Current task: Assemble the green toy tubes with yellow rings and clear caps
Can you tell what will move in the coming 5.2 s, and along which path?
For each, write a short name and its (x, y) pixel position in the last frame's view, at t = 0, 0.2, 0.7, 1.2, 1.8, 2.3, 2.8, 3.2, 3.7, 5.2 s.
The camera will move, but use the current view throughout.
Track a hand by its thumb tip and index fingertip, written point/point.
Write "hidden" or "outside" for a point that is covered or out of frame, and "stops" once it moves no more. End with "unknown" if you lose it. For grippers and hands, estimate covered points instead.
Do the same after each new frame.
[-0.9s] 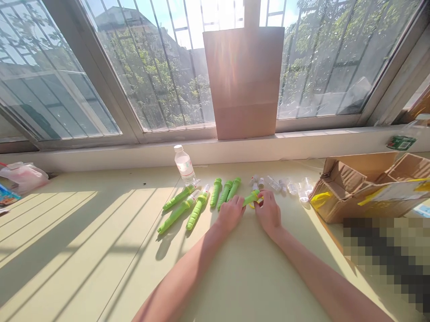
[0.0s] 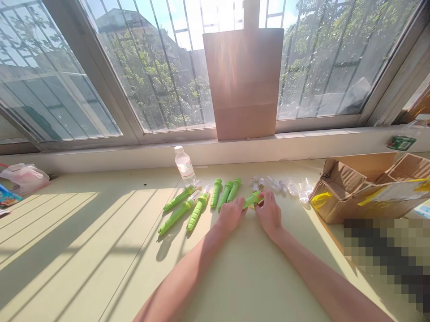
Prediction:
green toy tube: (251, 200) (251, 199) (250, 198) (249, 198) (250, 198) (250, 199) (249, 195) (248, 194) (246, 193) (271, 188)
left hand: (243, 207)/(242, 205) (246, 205)/(242, 205) (243, 206)/(242, 204) (246, 205)/(243, 200) (246, 204)/(242, 204) (246, 205)/(242, 202) (246, 203)/(241, 206) (245, 202)/(242, 200) (244, 201)/(241, 196) (249, 206)/(253, 189)
right hand: (258, 204)/(257, 198) (257, 202)/(257, 199) (257, 201)/(257, 200) (258, 202)/(257, 199) (257, 201)/(257, 197) (256, 201)/(257, 199) (256, 200)/(257, 203) (252, 200)/(253, 204) (254, 198)/(252, 192) (262, 190)/(262, 193)

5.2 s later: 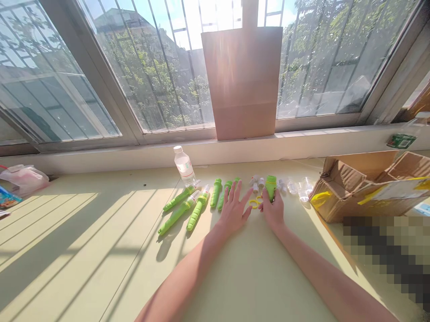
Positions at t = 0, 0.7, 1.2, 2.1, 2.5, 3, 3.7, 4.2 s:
green toy tube: (271, 188) (258, 189) (257, 189) (248, 190) (253, 191) (253, 191) (246, 198) (241, 202)
white nozzle insert: (255, 187) hidden hidden hidden hidden hidden (228, 195) (224, 195)
left hand: (249, 206)/(253, 189) (247, 205)/(246, 200) (245, 206)/(245, 208) (245, 208)/(246, 207) (245, 206)/(247, 194) (237, 197)/(240, 197) (219, 187)/(219, 188) (215, 186)/(217, 185)
right hand: (262, 189)/(262, 193) (254, 195)/(255, 198) (254, 196)/(255, 203) (246, 199)/(245, 192) (247, 198)/(245, 201) (257, 196)/(254, 194) (259, 205)/(249, 200) (255, 207)/(246, 203)

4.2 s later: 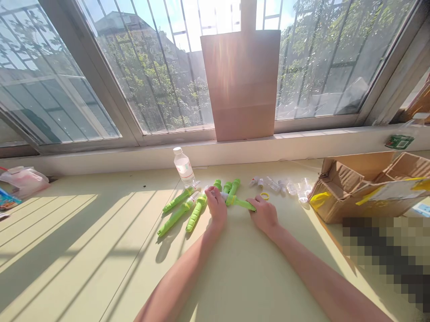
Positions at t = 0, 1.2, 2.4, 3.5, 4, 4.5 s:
green toy tube: (241, 203) (246, 197) (249, 198) (256, 192) (263, 186) (272, 187)
white nozzle insert: (223, 196) (229, 194) (234, 196) (244, 179) (257, 168) (272, 168)
left hand: (214, 188)/(217, 186) (230, 192)/(230, 189) (228, 190)/(227, 191) (240, 198)/(234, 191) (249, 208)/(252, 204) (249, 201)/(250, 197)
right hand: (254, 208)/(245, 204) (254, 203)/(251, 197) (258, 205)/(253, 199) (255, 197)/(256, 195) (260, 191)/(261, 192) (266, 191)/(267, 196)

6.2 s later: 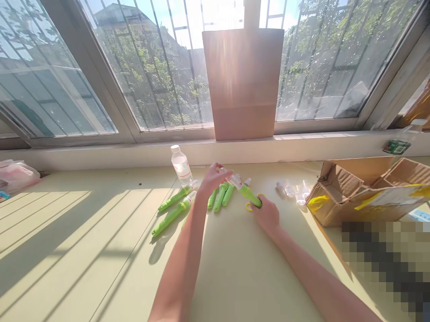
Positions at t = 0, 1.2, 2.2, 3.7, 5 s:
green toy tube: (250, 196) (242, 199) (247, 195) (244, 201) (246, 202)
white nozzle insert: (236, 182) (228, 187) (236, 181) hidden hidden
clear plastic cap: (224, 173) (221, 183) (232, 178) (235, 183) (236, 186)
left hand: (233, 172)/(225, 170) (232, 182)/(225, 183) (239, 173)/(233, 173) (235, 163)/(233, 178) (228, 161)/(231, 179)
right hand: (253, 205)/(255, 206) (246, 206)/(247, 202) (248, 201)/(249, 201) (243, 207)/(248, 213) (249, 207)/(251, 213)

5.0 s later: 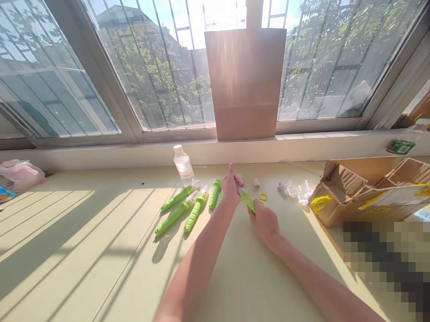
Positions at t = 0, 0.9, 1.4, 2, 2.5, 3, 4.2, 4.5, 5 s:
green toy tube: (248, 201) (247, 202) (244, 204) (243, 204) (249, 201) (244, 203) (250, 205) (255, 204) (230, 207)
clear plastic cap: (239, 185) (239, 184) (236, 184) (238, 185) (243, 185) (239, 183) (247, 185) (256, 179) (236, 179)
left hand: (230, 161)/(233, 178) (238, 162)/(234, 179) (235, 162)/(231, 180) (240, 164)/(234, 181) (240, 161)/(240, 179) (241, 167)/(235, 181) (257, 173)/(252, 178) (262, 187)/(258, 179) (243, 185)/(234, 178)
right hand: (251, 207)/(253, 212) (249, 211)/(252, 214) (239, 217)/(249, 217) (237, 216)/(249, 217) (247, 207)/(253, 211) (237, 216)/(249, 216) (238, 215)/(249, 219) (242, 206)/(251, 212) (240, 205)/(240, 210)

